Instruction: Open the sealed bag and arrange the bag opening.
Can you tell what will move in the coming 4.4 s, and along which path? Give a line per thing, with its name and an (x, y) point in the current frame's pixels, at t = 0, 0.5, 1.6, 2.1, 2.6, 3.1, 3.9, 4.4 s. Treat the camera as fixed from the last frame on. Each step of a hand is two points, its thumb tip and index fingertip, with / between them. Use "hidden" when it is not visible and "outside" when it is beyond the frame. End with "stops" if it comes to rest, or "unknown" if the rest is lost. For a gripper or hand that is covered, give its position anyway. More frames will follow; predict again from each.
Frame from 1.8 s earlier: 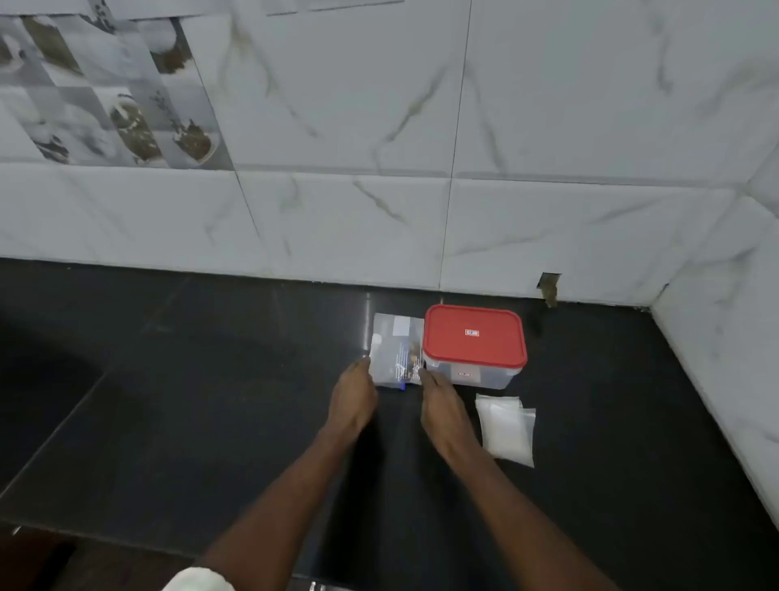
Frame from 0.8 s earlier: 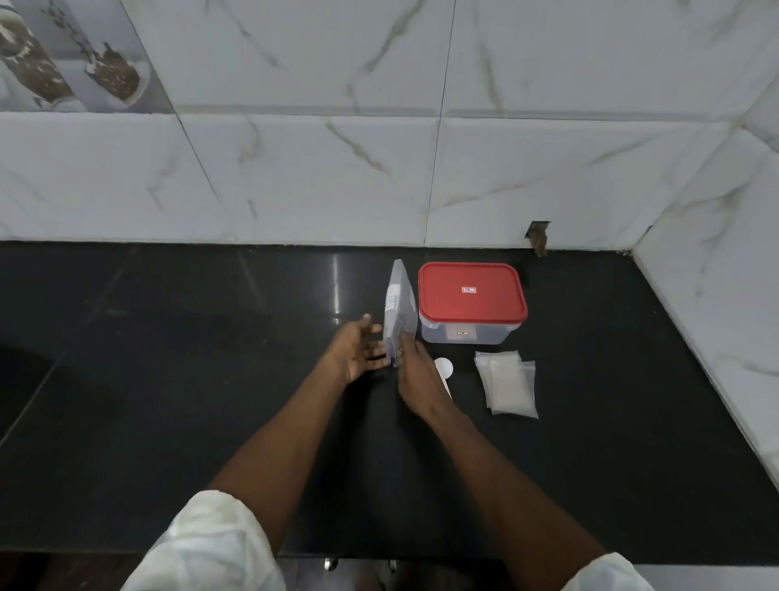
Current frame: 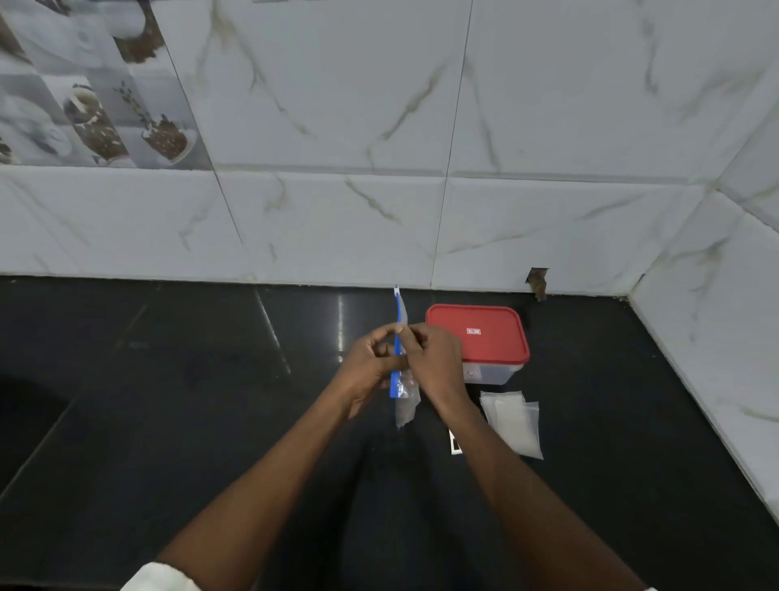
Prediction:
clear bag with blue zipper: (403, 372) (414, 366) (403, 378) (407, 392) (430, 372) (433, 385) (438, 435) (407, 413)
left hand: (412, 365)/(414, 332) (391, 331)/(384, 303) (419, 318)/(423, 316) (440, 310)/(437, 317) (389, 331)/(385, 341) (386, 355)/(393, 354) (418, 395)/(419, 402) (392, 378)/(401, 367)
right hand: (400, 327)/(397, 337) (422, 327)/(421, 338) (445, 319)/(438, 307) (437, 319)/(434, 316) (465, 310)/(463, 309) (461, 324)/(458, 322) (438, 382)/(439, 385) (441, 378)/(437, 372)

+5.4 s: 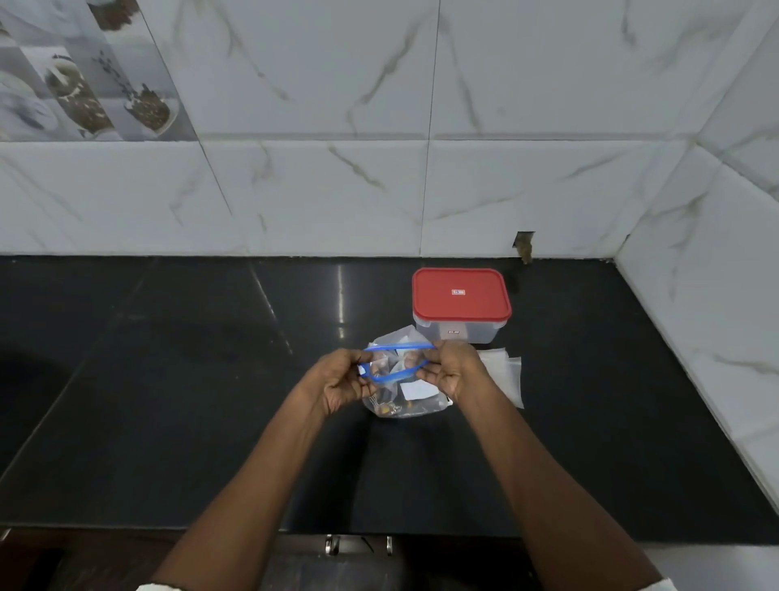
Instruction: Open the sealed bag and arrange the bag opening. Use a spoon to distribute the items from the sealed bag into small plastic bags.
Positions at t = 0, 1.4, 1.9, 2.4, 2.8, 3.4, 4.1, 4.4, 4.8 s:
left hand: (371, 363)/(381, 359) (365, 347)/(378, 356) (356, 369)/(368, 369) (364, 379)/(365, 369) (360, 371)/(369, 358) (366, 375)/(384, 367) (384, 354)/(384, 356) (373, 359)/(371, 358) (375, 378)/(373, 376)
right hand: (422, 358)/(419, 350) (421, 336)/(398, 352) (418, 347)/(409, 358) (433, 364)/(435, 354) (440, 357)/(437, 352) (416, 370)/(408, 366) (412, 364)/(394, 365) (401, 378)/(420, 344) (417, 378)/(423, 374)

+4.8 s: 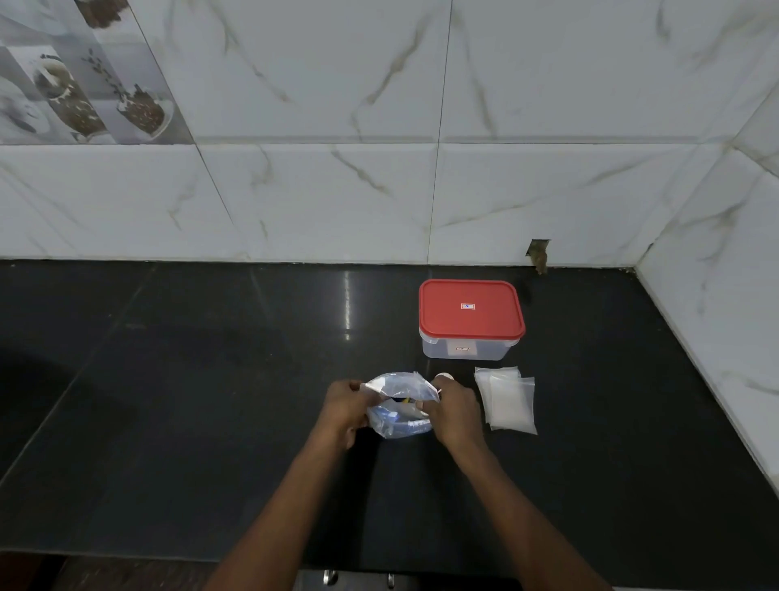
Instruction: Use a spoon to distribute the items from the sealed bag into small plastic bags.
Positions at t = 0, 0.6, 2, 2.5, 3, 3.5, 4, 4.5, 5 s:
clear bag with blue zipper: (400, 405) (395, 406) (402, 422) (395, 407) (400, 422) (401, 423) (405, 415) (401, 410) (399, 416)
left hand: (377, 399)/(375, 396) (378, 394)/(390, 395) (383, 396)/(396, 406) (366, 378)/(389, 396) (386, 428)/(385, 403) (381, 424)/(390, 398) (375, 422)/(391, 395) (376, 419)/(381, 384) (378, 423)/(379, 395)
right hand: (423, 400)/(428, 396) (423, 397)/(414, 396) (425, 403)/(415, 401) (419, 380)/(402, 390) (423, 407)/(419, 394) (418, 423)/(406, 396) (424, 416)/(419, 401) (420, 421)/(411, 402) (420, 426)/(417, 412)

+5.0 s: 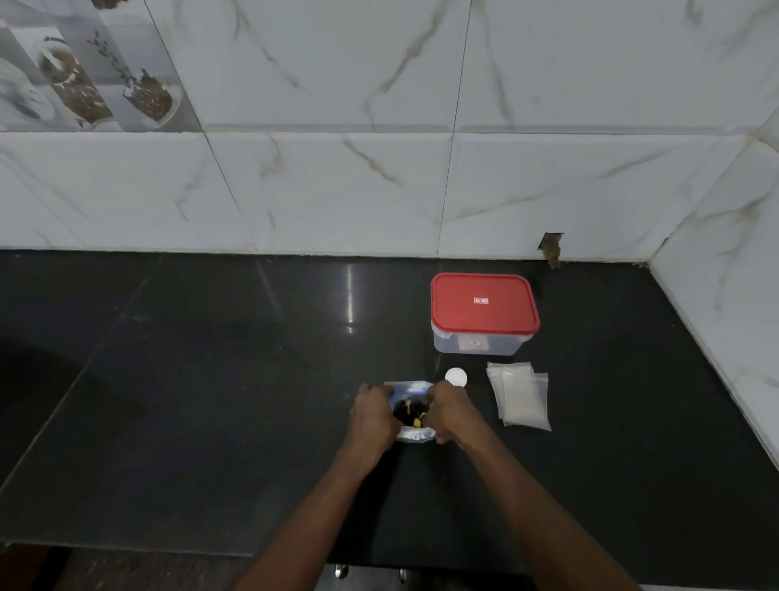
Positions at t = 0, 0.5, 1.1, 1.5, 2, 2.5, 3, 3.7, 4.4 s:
clear bag with blue zipper: (411, 412) (409, 411) (406, 409) (407, 409) (401, 411) (408, 406) (410, 393) (411, 390) (403, 391)
white plastic measuring spoon: (456, 379) (456, 379) (456, 379) (456, 379) (456, 379) (456, 379) (456, 379) (458, 385) (539, 380)
left hand: (390, 418)/(390, 391) (380, 409)/(390, 390) (394, 404)/(395, 380) (395, 400)/(392, 382) (387, 405)/(397, 384) (392, 400)/(397, 372) (373, 394)/(389, 369) (382, 384)/(383, 373) (417, 412)/(433, 399)
right hand: (433, 422)/(429, 408) (435, 411)/(427, 404) (422, 415)/(420, 405) (429, 404)/(427, 397) (430, 407)/(427, 395) (434, 406)/(425, 392) (434, 388)/(439, 371) (459, 397)/(464, 392) (523, 389)/(539, 388)

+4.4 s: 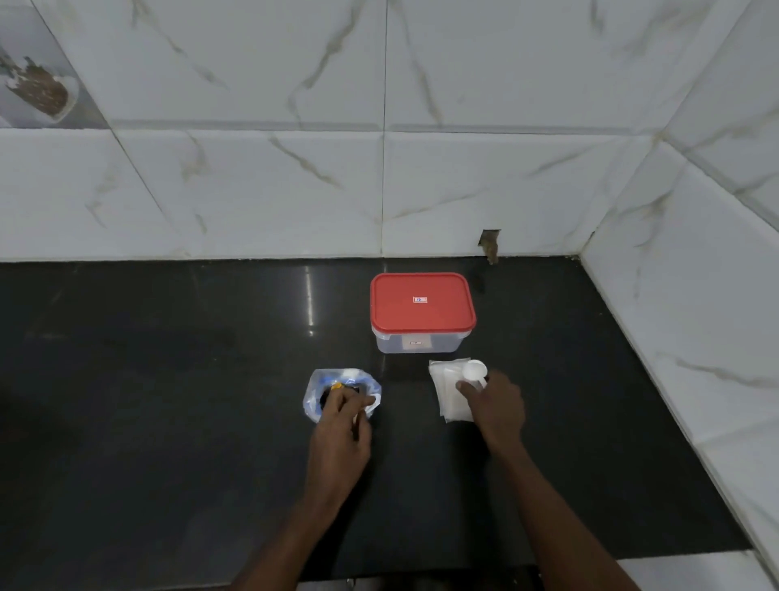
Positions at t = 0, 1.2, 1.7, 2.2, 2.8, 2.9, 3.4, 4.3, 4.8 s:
white plastic measuring spoon: (478, 374) (468, 372) (426, 352) (379, 336) (352, 385) (352, 383) (347, 387) (358, 387) (327, 391)
small clear plastic bag: (458, 392) (424, 383) (409, 392) (339, 380) (307, 427) (309, 427) (316, 424) (324, 428) (324, 427)
left hand: (356, 417)/(372, 402) (416, 380)/(419, 375) (405, 371)/(401, 349) (358, 391)/(348, 359) (324, 415)/(319, 395) (322, 412)/(319, 395) (324, 413)/(321, 397) (340, 418)/(319, 398) (345, 410)/(326, 403)
right hand: (463, 384)/(478, 382) (432, 374)/(435, 379) (426, 367)/(430, 369) (372, 357)/(377, 364) (362, 396)/(360, 381) (361, 403)/(358, 387) (353, 395)/(353, 386) (369, 387)/(365, 394) (351, 428)/(345, 410)

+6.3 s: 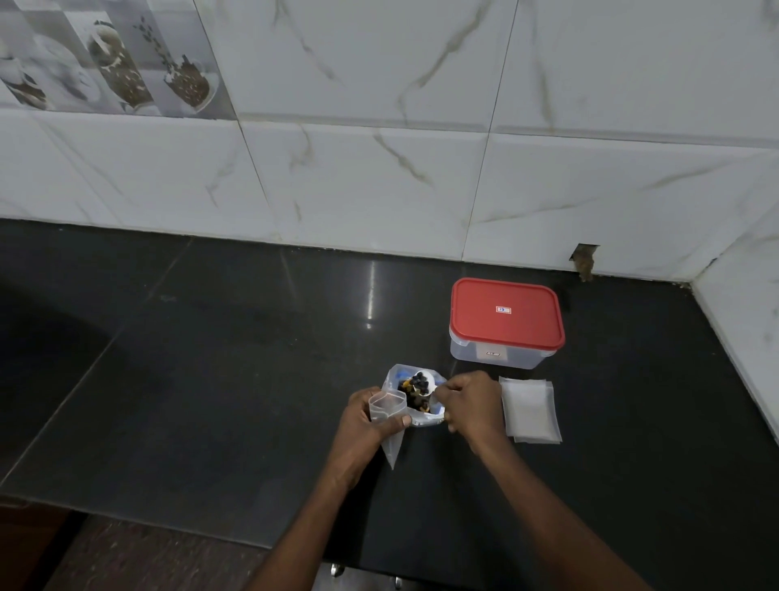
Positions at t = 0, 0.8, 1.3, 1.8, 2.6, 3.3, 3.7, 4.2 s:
white plastic measuring spoon: (427, 386) (408, 388) (399, 391) (431, 390) (425, 384) (405, 391) (431, 392) (454, 416)
small clear plastic bag: (389, 425) (392, 424) (393, 424) (390, 422) (390, 422) (393, 423) (391, 416) (417, 400)
left hand: (408, 419)/(390, 394) (414, 414)/(399, 405) (414, 411)/(400, 402) (408, 419)/(402, 403) (410, 419)/(391, 393) (421, 417)/(394, 385) (415, 417)/(393, 389) (440, 407)/(419, 386)
right hand: (440, 390)/(436, 401) (423, 400)/(422, 405) (421, 417)/(418, 405) (438, 395)/(437, 389) (439, 390)/(435, 398) (426, 421)/(423, 401) (445, 391)/(445, 387) (424, 405)/(429, 373)

